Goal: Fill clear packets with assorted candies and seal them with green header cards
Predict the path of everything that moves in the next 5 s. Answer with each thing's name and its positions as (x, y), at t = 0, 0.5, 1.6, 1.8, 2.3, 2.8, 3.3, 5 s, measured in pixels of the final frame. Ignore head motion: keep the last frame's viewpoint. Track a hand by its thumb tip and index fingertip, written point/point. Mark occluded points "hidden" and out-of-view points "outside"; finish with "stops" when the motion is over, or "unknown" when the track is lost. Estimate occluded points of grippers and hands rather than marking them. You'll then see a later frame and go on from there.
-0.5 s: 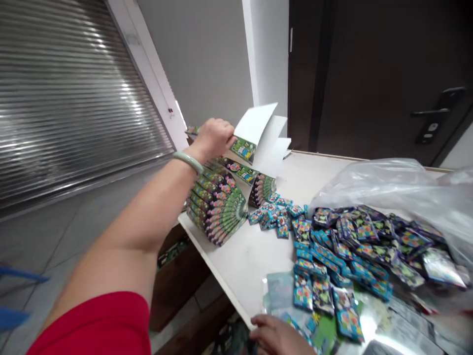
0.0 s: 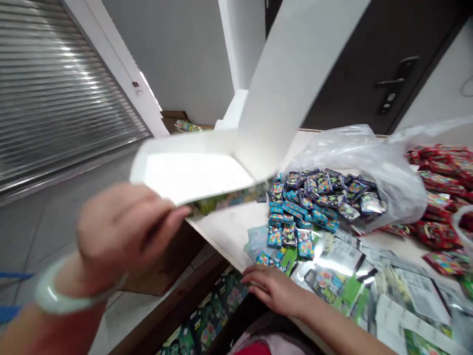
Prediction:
open display box with white interior: (222, 168) (233, 214) (241, 195) stops
left hand: (187, 205)/(175, 204) (250, 244)/(248, 249) (344, 288)/(347, 274) (341, 288)/(344, 273) (340, 290)/(346, 277) (335, 280)/(338, 264) (332, 257)/(330, 242) unknown
right hand: (252, 289)/(241, 283) (253, 348)/(245, 332) (340, 251)/(349, 239) (337, 252)/(350, 236) (337, 252)/(349, 237) (335, 253)/(343, 234) (345, 255)/(347, 239) unknown

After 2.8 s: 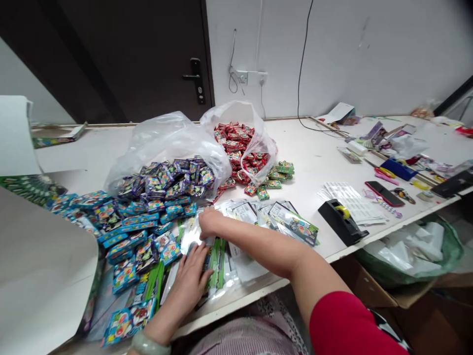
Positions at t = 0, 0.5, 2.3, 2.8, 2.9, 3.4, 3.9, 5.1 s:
green and black printed packet: (198, 256) (202, 259) hidden hidden hidden (213, 283) (202, 328) (189, 336)
left hand: (207, 264)/(206, 247) (194, 250)/(191, 237) unknown

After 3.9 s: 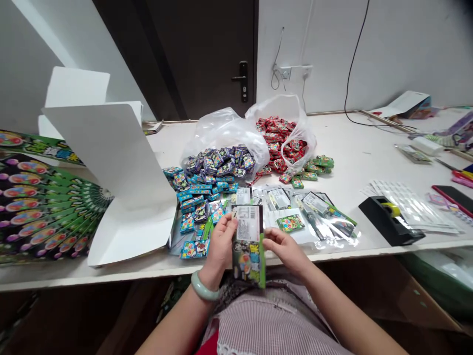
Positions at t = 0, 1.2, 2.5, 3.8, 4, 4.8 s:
green and black printed packet: (248, 245) (240, 252) (232, 263) (242, 256) stops
left hand: (242, 220)/(240, 218) (225, 229)/(217, 211) (225, 229)/(223, 226) (229, 230)/(229, 231) (227, 228)/(227, 228) (236, 228)/(235, 229)
right hand: (260, 239)/(262, 238) (248, 278)/(250, 271) (244, 229)/(247, 227) (255, 226)/(249, 222) (283, 202)/(280, 202) (257, 212)/(261, 213)

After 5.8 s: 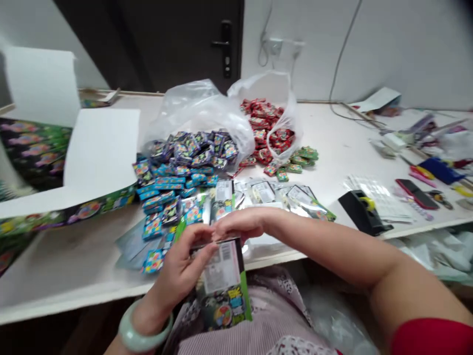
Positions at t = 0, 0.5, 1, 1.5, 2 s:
green and black printed packet: (223, 281) (201, 221) (200, 225) (194, 234) (194, 234)
green candy sachet: hidden (288, 170) (295, 168) (239, 224) (234, 230)
left hand: (215, 244)/(213, 231) (168, 214)/(159, 209) (177, 228)/(163, 221) (230, 232)/(230, 224) (232, 238)/(225, 232)
right hand: (212, 241)/(216, 243) (284, 172)/(286, 173) (294, 169)/(295, 169) (259, 222)/(249, 225) (237, 243)/(238, 213)

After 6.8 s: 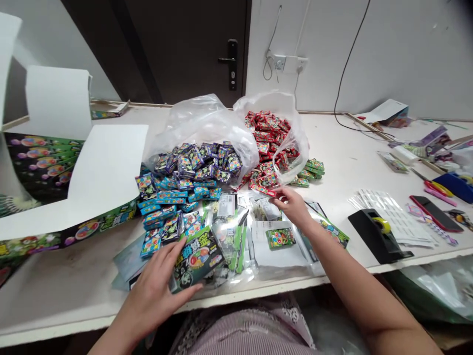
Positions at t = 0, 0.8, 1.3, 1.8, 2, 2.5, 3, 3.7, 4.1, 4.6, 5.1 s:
green and black printed packet: (188, 262) (200, 255) (201, 278) (192, 277) (181, 274) (165, 271) (171, 275) (174, 275) (186, 283) (152, 290) (131, 291)
red candy sachet: (265, 191) (253, 210) (235, 264) hidden hidden hidden hidden hidden hidden hidden hidden
purple candy sachet: hidden hidden hidden hidden hidden (225, 168) (228, 218) (214, 245) (215, 266) hidden hidden
blue candy sachet: (192, 224) (192, 224) (192, 224) (192, 224) (192, 224) (192, 224) (192, 224) (192, 224) (192, 224) (192, 224) (210, 221)
left hand: (195, 278)/(186, 238) (205, 275)/(196, 232) (202, 306)/(197, 251) (201, 300)/(187, 252) (188, 294)/(175, 252) (169, 288)/(153, 251) (181, 294)/(164, 252) (183, 299)/(168, 253) (190, 315)/(178, 260) (166, 312)/(147, 268) (144, 312)/(119, 274)
right hand: (269, 200)/(269, 197) (255, 225)/(248, 199) (246, 273)/(222, 254) (217, 274)/(206, 253) (227, 223)/(223, 213) (228, 170)/(223, 165) (230, 205)/(225, 202) (222, 258)/(203, 234) (223, 287)/(196, 254) (199, 233)/(199, 224) (210, 227)/(210, 223)

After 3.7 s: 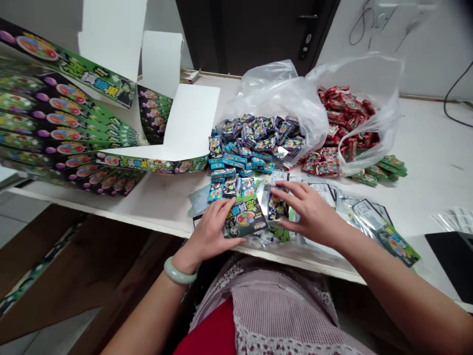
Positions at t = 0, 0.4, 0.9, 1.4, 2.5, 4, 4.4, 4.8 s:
green and black printed packet: (238, 217) (247, 226) (221, 221) (207, 216) (249, 227) (269, 274) stops
purple candy sachet: (278, 204) (275, 222) hidden hidden hidden hidden hidden hidden
blue candy sachet: (247, 186) (247, 186) (247, 186) (267, 186) (277, 222) (272, 229) stops
left hand: (241, 237)/(237, 199) (246, 250)/(244, 207) (228, 241)/(220, 204) (214, 234)/(201, 201) (245, 250)/(246, 207) (261, 258)/(259, 231) (259, 255)/(254, 223) (260, 256)/(257, 226)
right hand: (281, 218)/(271, 191) (277, 241)/(261, 206) (259, 193)/(257, 185) (267, 191)/(268, 187) (285, 235)/(266, 212) (283, 245)/(280, 227) (290, 245)/(297, 226) (290, 243)/(286, 234)

